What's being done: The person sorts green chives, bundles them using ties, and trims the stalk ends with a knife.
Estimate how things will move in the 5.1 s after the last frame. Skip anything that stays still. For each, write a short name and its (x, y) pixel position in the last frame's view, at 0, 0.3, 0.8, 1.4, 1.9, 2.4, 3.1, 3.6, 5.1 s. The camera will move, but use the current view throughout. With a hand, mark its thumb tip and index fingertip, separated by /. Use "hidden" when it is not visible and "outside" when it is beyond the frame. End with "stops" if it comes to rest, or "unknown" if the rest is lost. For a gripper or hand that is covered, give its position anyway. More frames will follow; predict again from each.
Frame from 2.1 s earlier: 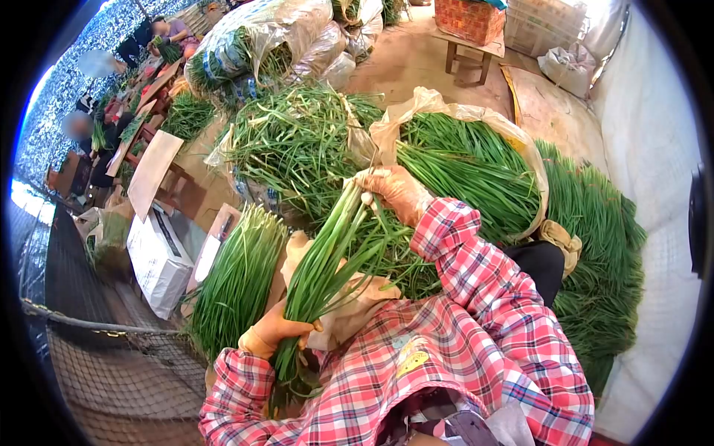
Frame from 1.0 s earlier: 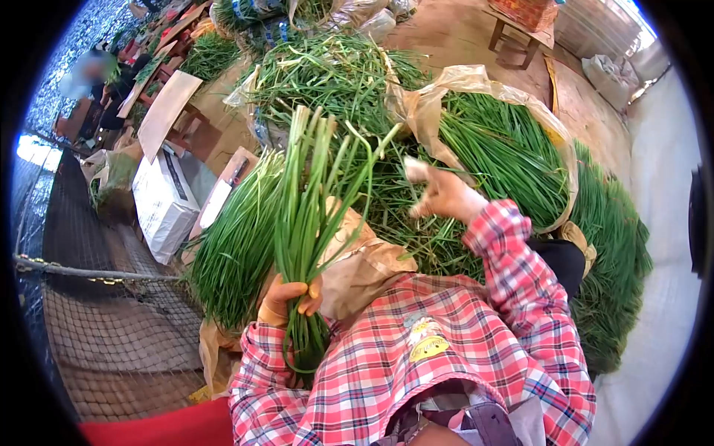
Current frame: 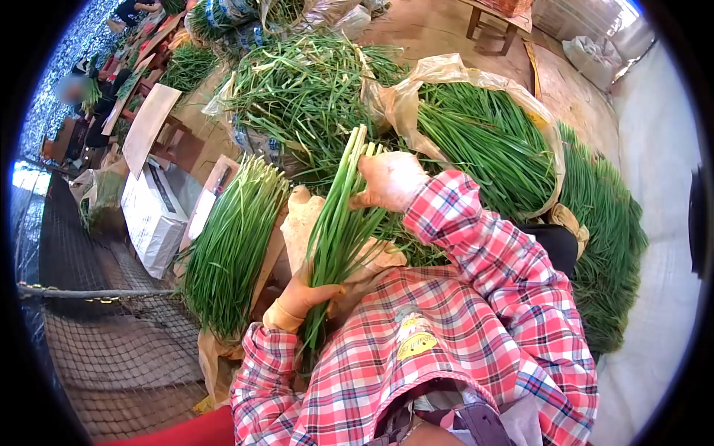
handful of green chives: (336, 234) (337, 234) (316, 226) (314, 228) (367, 226) (373, 210) (360, 250) (359, 247) (308, 256)
left hand: (340, 289)/(341, 268) (342, 284)/(341, 261) (321, 288)/(320, 263) (321, 286)/(315, 256) (372, 281)/(348, 236) (365, 274)/(363, 246) (324, 282)/(325, 253) (329, 291)/(323, 255) (306, 301)/(304, 267)
right hand: (353, 206)/(373, 173) (362, 188)/(369, 184) (407, 148)/(407, 139) (429, 181)/(430, 165) (376, 209)/(359, 201) (407, 192)/(400, 140) (381, 234)/(378, 217) (413, 152)/(402, 157) (487, 187)/(488, 182)

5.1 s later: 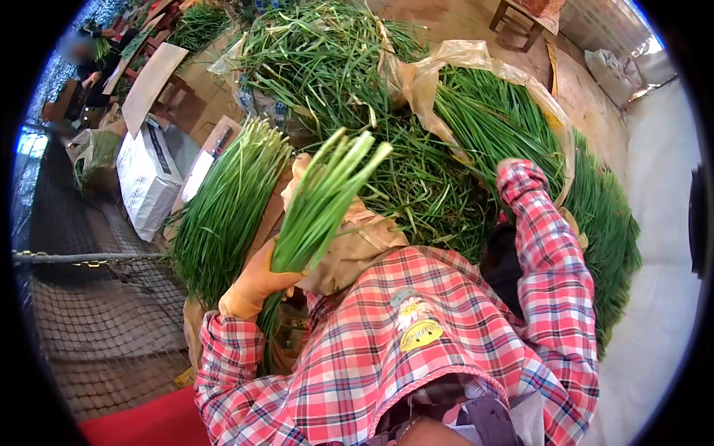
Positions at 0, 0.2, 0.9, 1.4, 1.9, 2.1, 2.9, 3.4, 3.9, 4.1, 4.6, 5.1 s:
handful of green chives: (309, 229) (305, 220) (324, 204) (309, 201) (349, 203) (368, 205) (395, 223) (404, 223) (495, 145) (537, 115) (426, 148) (411, 152)
left hand: (303, 278)/(303, 240) (302, 269)/(293, 227) (311, 275)/(322, 258) (300, 272)/(314, 234) (335, 280)/(340, 249) (345, 276)/(346, 245) (297, 246)/(285, 205) (346, 151)/(354, 153) (399, 107)/(400, 95) (468, 140)/(459, 74) (451, 183)/(445, 157) (433, 179)/(422, 153)
right hand: (498, 179)/(500, 174) (426, 176)/(427, 151) (374, 198)/(366, 132) (443, 161)/(446, 165) (432, 140)/(388, 124) (446, 152)/(393, 120) (462, 125)/(451, 132) (456, 146)/(448, 150) (598, 40)/(581, 39) (598, 33)/(576, 31) (474, 106)/(479, 84) (520, 170)/(519, 179)

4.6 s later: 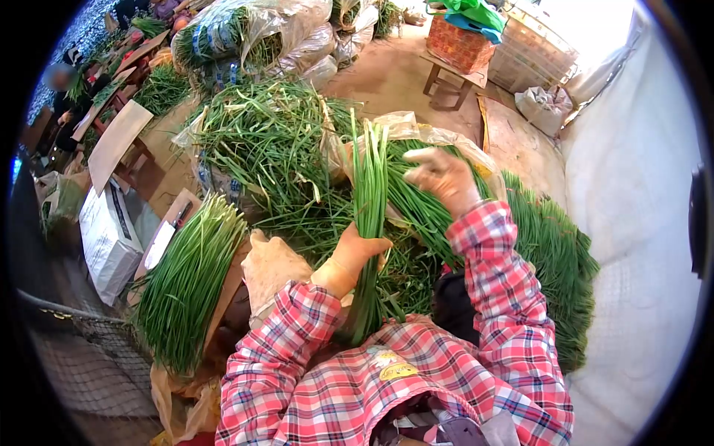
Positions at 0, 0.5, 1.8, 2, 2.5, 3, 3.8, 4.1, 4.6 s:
handful of green chives: (368, 217) (356, 223) (254, 258) (272, 283) (372, 206) (192, 84) hidden hidden hidden
large bundle of green chives: (190, 281) (190, 281) (190, 281) (190, 281) (190, 281) (190, 281) (169, 284) (177, 278) (178, 276)
left hand: (393, 244)/(386, 224) (377, 244)/(365, 222) (257, 297)/(266, 294) (276, 314)/(285, 309) (207, 260)/(198, 222) (84, 308)/(71, 293) (211, 265)/(179, 238) (210, 266)/(180, 237) (203, 257)/(183, 234)
right hand: (405, 177)/(410, 157) (441, 223)/(442, 229) (379, 227)/(380, 179) (338, 249)/(280, 195) (445, 190)/(437, 182) (272, 98)/(261, 76) (206, 237)/(188, 222) (242, 273)/(243, 272) (219, 268)/(220, 264)

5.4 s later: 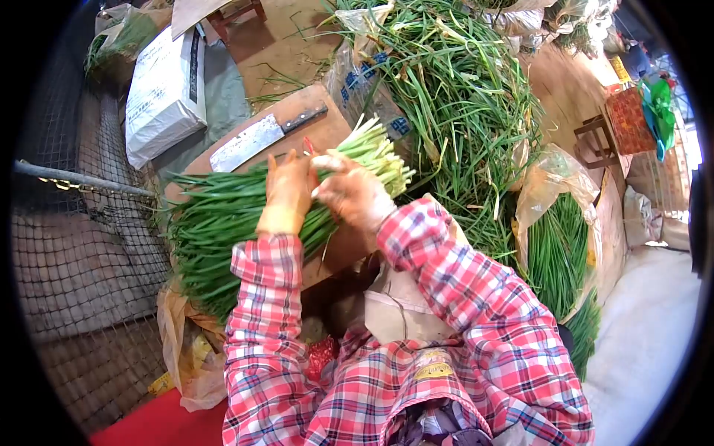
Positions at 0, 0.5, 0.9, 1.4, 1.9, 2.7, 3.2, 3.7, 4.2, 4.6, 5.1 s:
large bundle of green chives: (279, 210) (282, 209) (294, 206) (294, 211) (275, 225) (280, 222) (271, 221) (277, 221) (278, 227) (276, 231) (270, 228)
red tie string: (309, 148) (320, 173) (327, 192) (336, 215) (328, 191) (315, 168) (337, 212) (333, 212) stops
left hand: (314, 166)/(315, 157) (316, 166)/(317, 163) (356, 144)/(358, 127) (337, 164)/(341, 158) (317, 165)/(302, 159) (314, 171)/(312, 162) (316, 173)/(318, 166) (317, 174)/(314, 174) (342, 251)/(342, 245) (304, 229)/(282, 195) (330, 236)/(288, 177)
right hand: (320, 205)/(323, 203) (325, 194)/(330, 183) (334, 204)/(336, 190) (339, 203)/(344, 195) (333, 198)/(342, 191) (319, 230)/(320, 226) (321, 199)/(327, 202) (323, 200)/(332, 184) (349, 225)/(326, 162) (380, 181)/(357, 169) (355, 162)/(361, 158)

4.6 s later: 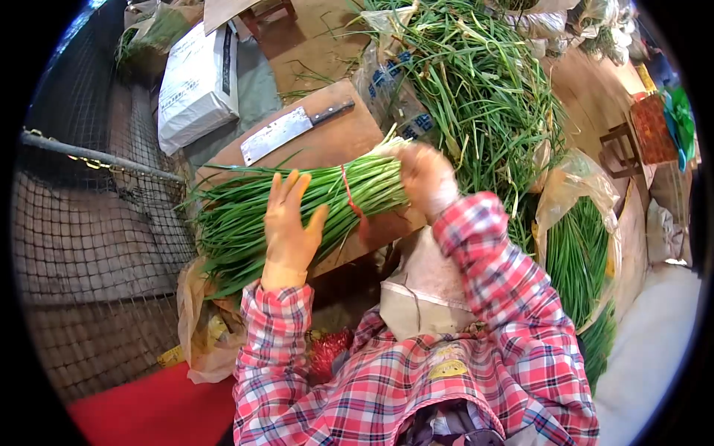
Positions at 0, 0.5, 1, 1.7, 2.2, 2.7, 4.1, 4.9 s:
large bundle of green chives: (299, 210) (294, 210) (301, 208) (296, 214) (277, 219) (292, 216) (286, 194) (277, 190)
red tie string: (351, 198) (351, 198) (351, 198) (351, 198) (351, 198) (351, 198) (343, 191) (332, 222)
left hand: (325, 209)/(307, 176) (351, 221)/(315, 162) (348, 221)/(314, 167) (349, 219)/(313, 166) (349, 219)/(315, 167) (350, 219)/(316, 167) (336, 196)/(323, 153) (320, 220)/(294, 146)
right hand: (400, 169)/(378, 157) (378, 153)/(385, 149) (426, 152)/(427, 142) (500, 184)/(509, 185) (351, 163)/(354, 157) (512, 180)/(504, 164) (376, 236)/(370, 228) (337, 121)/(324, 100)

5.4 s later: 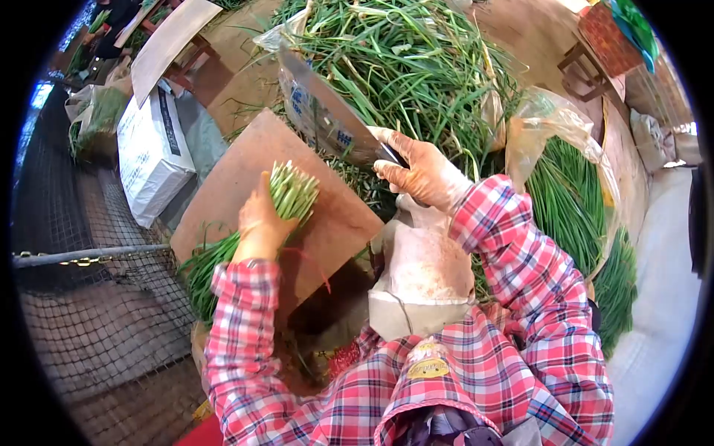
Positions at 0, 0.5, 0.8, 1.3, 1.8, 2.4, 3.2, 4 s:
large bundle of green chives: (248, 240) (248, 253) (249, 257) (248, 254) (237, 260) (260, 244) (395, 336) (439, 355)
cleaver with dark handle: (340, 120) (322, 203) (329, 215) (298, 189) (263, 153) (240, 180) stops
red tie string: (301, 254) (310, 251) (311, 252) (318, 252) (277, 252) (277, 243) (417, 317) (447, 351)
left hand: (300, 223)/(269, 174) (307, 227)/(282, 193) (306, 226)/(281, 194) (298, 219)/(282, 196) (288, 273)/(239, 215) (279, 252)/(246, 206) (414, 328)/(383, 275) (453, 360)/(438, 287)
right hand: (379, 167)/(371, 137) (370, 247)/(364, 221) (360, 249)/(360, 237) (330, 224)/(336, 215) (304, 159)/(290, 147) (307, 217)/(337, 195) (537, 262)/(524, 239) (521, 313)/(519, 277)

